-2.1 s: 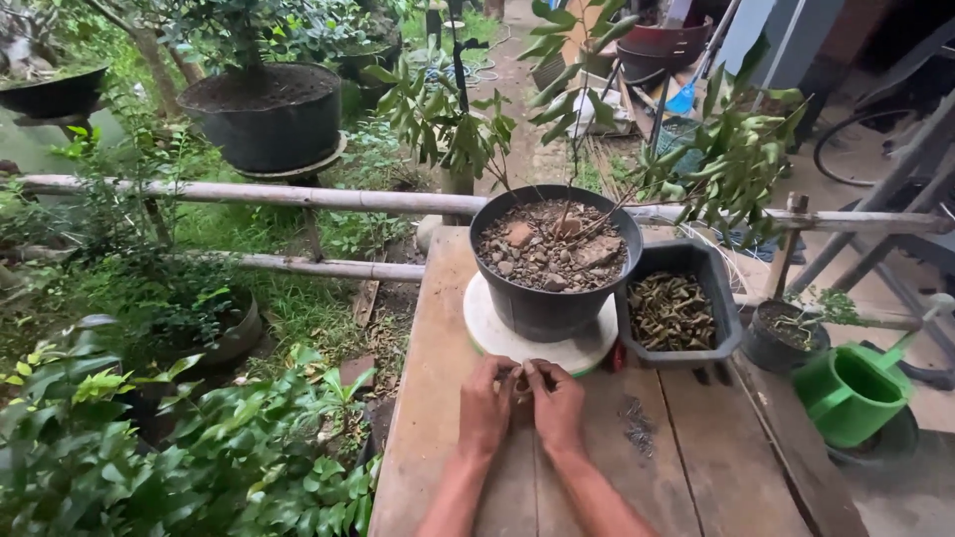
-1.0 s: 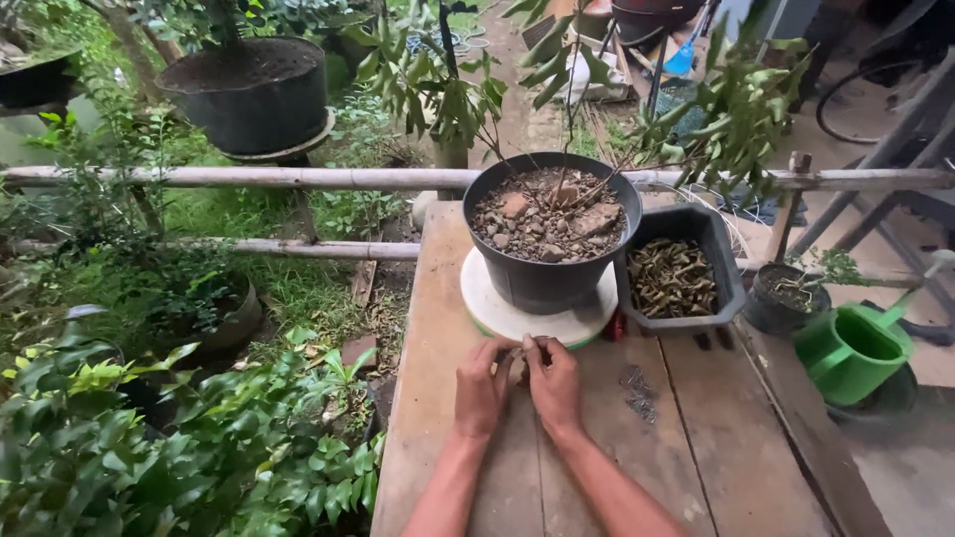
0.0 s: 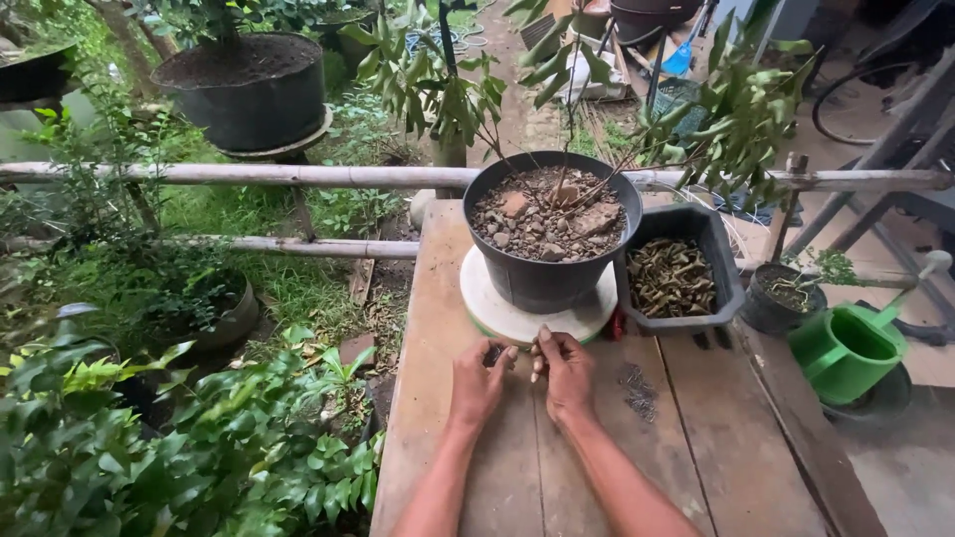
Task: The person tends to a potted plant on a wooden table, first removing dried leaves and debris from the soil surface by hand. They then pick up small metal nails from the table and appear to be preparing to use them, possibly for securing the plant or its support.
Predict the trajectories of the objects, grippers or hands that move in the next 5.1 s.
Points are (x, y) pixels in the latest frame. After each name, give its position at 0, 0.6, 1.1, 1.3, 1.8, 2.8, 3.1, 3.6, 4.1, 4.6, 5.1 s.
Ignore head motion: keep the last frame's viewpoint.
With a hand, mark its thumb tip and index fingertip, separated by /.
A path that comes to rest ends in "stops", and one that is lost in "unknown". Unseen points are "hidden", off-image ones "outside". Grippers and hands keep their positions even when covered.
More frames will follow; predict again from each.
left hand: (514, 349)/(513, 349) (520, 351)/(518, 345) (515, 355)/(514, 347) (513, 356)/(514, 353) (508, 356)/(508, 352) (512, 365)/(510, 360) (510, 366)/(507, 362) (518, 373)/(509, 385) (515, 376)/(506, 385) (513, 375)/(505, 381) (510, 368)/(504, 369)
right hand: (540, 330)/(535, 341) (536, 333)/(531, 347) (519, 344)/(520, 357) (517, 344)/(521, 356) (515, 344)/(515, 357) (536, 331)/(523, 348) (531, 334)/(522, 340) (534, 336)/(527, 334) (540, 332)/(531, 336) (547, 328)/(539, 339) (526, 340)/(523, 354)

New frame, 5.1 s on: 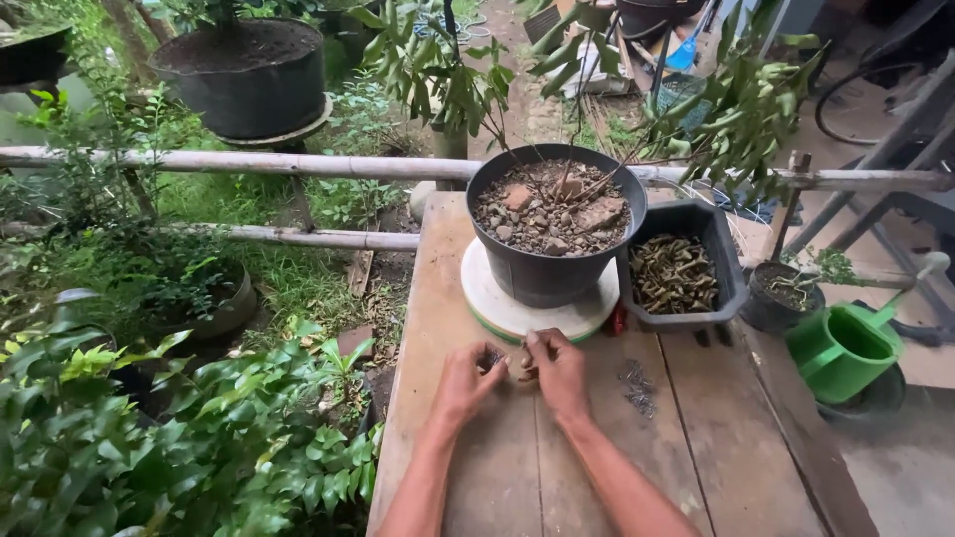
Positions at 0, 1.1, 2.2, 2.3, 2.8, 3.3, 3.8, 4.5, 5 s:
left hand: (511, 363)/(505, 364) (516, 356)/(514, 340) (516, 356)/(512, 351) stops
right hand: (527, 335)/(524, 349) (545, 328)/(539, 337) (522, 335)/(520, 348) (516, 337)/(518, 351) (519, 338)/(521, 351) (518, 338)/(524, 347) (516, 336)/(518, 346) (524, 338)/(528, 335) (531, 329)/(529, 344)

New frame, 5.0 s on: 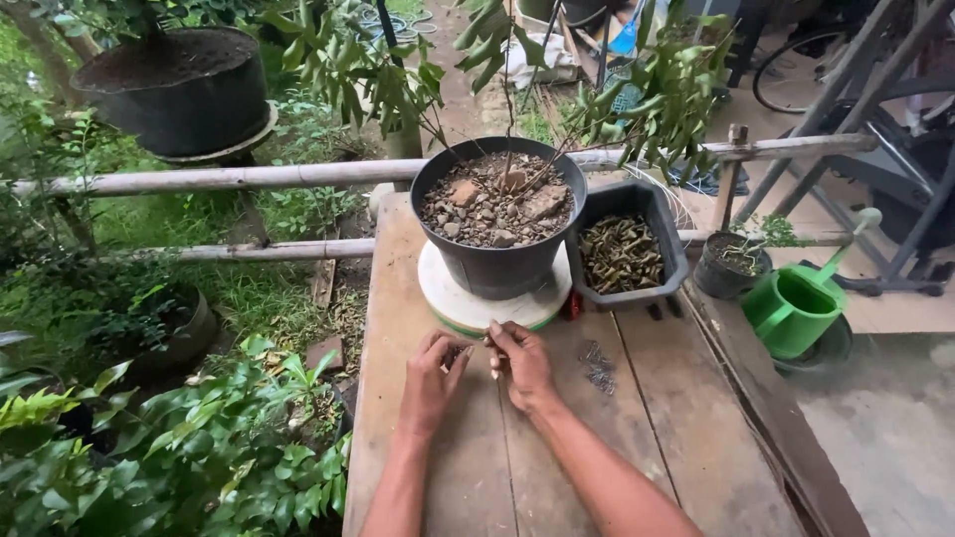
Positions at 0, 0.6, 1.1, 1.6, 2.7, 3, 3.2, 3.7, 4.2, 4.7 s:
bunch of small metal nails: (451, 359) (446, 360) (443, 391) (440, 388) (434, 381) (437, 381) (440, 378) (443, 383) (437, 357) (436, 362)
left hand: (471, 352)/(470, 349) (469, 354)/(468, 350) (469, 364)/(468, 373) (461, 361)/(460, 371) (454, 359)/(453, 359) (460, 350)/(457, 354) (466, 355)/(461, 360) (468, 360)/(462, 368) (466, 359)/(461, 355) (462, 358)/(458, 355)
right hand: (491, 323)/(490, 338) (488, 323)/(484, 332) (480, 338)/(487, 336) (476, 341)/(476, 344) (469, 350)/(466, 345) (474, 339)/(469, 337) (475, 339)/(472, 336) (478, 339)/(475, 335) (490, 327)/(484, 325) (491, 324)/(487, 322)

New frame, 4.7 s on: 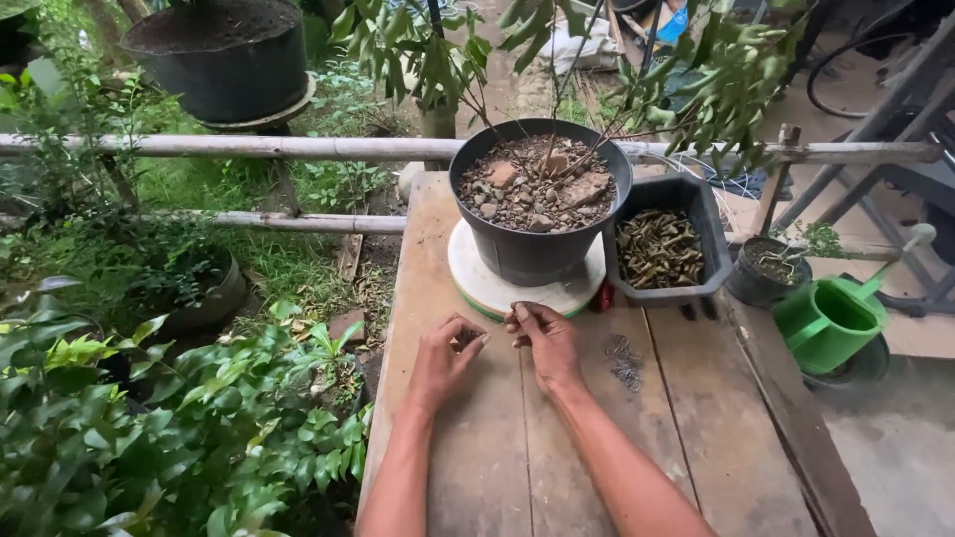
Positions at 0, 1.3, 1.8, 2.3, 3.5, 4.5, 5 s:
thin piece of metal wire: (510, 313) (506, 329) (497, 339) (501, 335) (503, 330) (528, 310) (535, 307)
right hand: (518, 309)/(514, 306) (509, 319)/(514, 321) (505, 321)/(509, 323) (503, 324)/(506, 331) (507, 316)/(502, 333) (540, 299)/(525, 305) (543, 297)/(536, 305)

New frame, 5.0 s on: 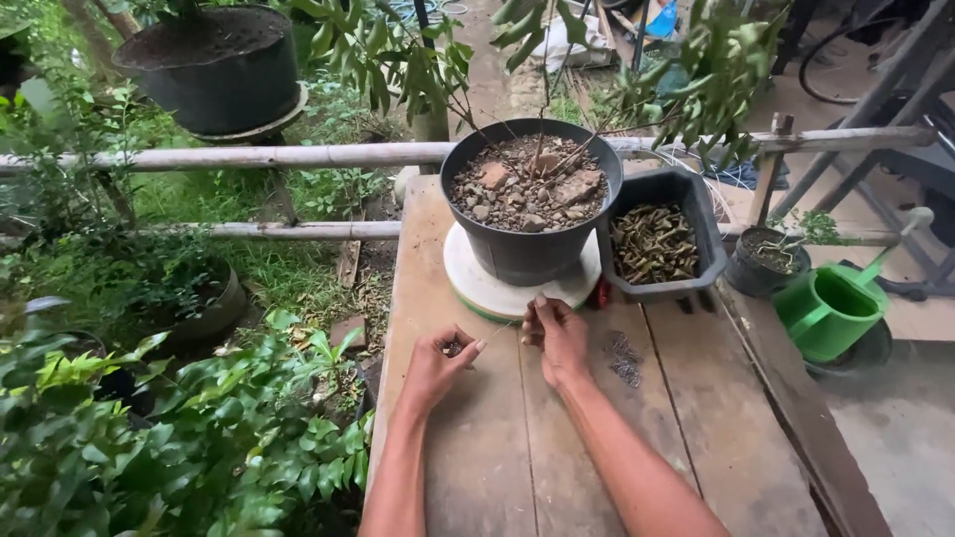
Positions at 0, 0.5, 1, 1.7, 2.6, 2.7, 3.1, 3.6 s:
thin piece of metal wire: (531, 307) (536, 308) (516, 321) (497, 325) (487, 334) stops
left hand: (487, 349)/(482, 350) (483, 347)/(479, 349) (488, 346)/(484, 347) (492, 336)/(487, 336) stops
right hand: (538, 297)/(532, 305) (539, 298)/(534, 303) (523, 308)/(518, 321) (501, 322)/(503, 331) (488, 332)/(493, 343) (487, 332)/(492, 341) stops

